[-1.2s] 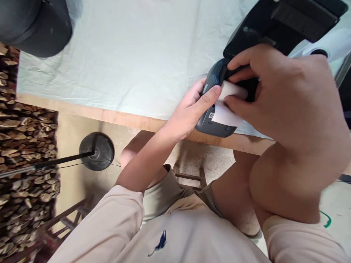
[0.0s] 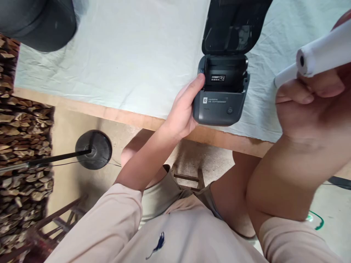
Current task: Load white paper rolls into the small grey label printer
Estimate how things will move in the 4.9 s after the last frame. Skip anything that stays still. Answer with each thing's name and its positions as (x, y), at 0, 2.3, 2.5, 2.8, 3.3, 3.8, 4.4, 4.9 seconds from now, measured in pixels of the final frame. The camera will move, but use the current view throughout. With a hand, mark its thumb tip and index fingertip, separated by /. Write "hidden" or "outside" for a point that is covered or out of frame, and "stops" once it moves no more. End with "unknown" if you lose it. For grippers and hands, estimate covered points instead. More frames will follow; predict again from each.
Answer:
small grey label printer: (222, 88) (225, 91) (225, 91) (225, 91) (228, 93) (228, 94) (225, 93) (233, 94)
white paper roll with narrow core: (324, 53) (265, 90) stops
white paper roll with wide black core: (285, 76) (314, 59) (305, 60) (296, 62) (273, 65) (232, 86) (226, 90) (234, 101)
left hand: (202, 73)/(222, 77) (210, 77)/(230, 84) (211, 78)/(230, 82) (212, 79)/(227, 84) (219, 82)/(225, 88) (219, 82)/(222, 90) (213, 77)/(220, 86) (225, 104)/(222, 68)
right hand: (345, 40)/(293, 27) outside unknown

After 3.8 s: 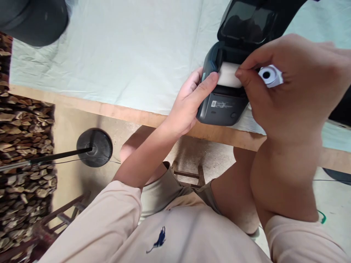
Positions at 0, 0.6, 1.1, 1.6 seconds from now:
white paper roll with wide black core: (230, 75) (224, 78) (233, 92) (219, 116)
left hand: (216, 70)/(220, 79) (210, 65)/(218, 75) (223, 96)/(220, 56) (206, 84)/(230, 70)
right hand: (242, 78)/(242, 74) (238, 91)/(233, 91) unknown

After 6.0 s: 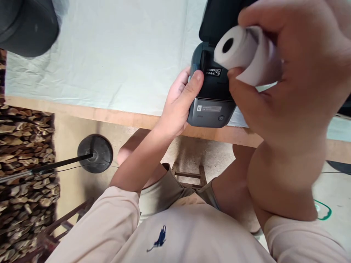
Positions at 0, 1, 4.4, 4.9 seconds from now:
small grey label printer: (215, 84) (217, 80) (209, 102) (209, 102)
white paper roll with narrow core: (244, 53) (218, 102) (210, 97) (209, 93)
left hand: (199, 72)/(216, 66) (209, 94)/(204, 64) unknown
right hand: (235, 76)/(236, 32) (281, 43)/(250, 13) (224, 93)/(214, 82) (226, 92)/(212, 81)

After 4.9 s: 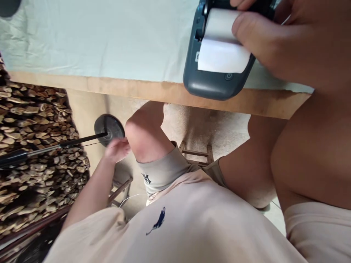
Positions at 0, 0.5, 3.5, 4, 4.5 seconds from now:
small grey label printer: (220, 50) (220, 50) (193, 5) (195, 14) (201, 24)
white paper roll with narrow core: (223, 31) (220, 34) (191, 73) stops
right hand: (253, 21)/(229, 9) (249, 28)/(228, 10) unknown

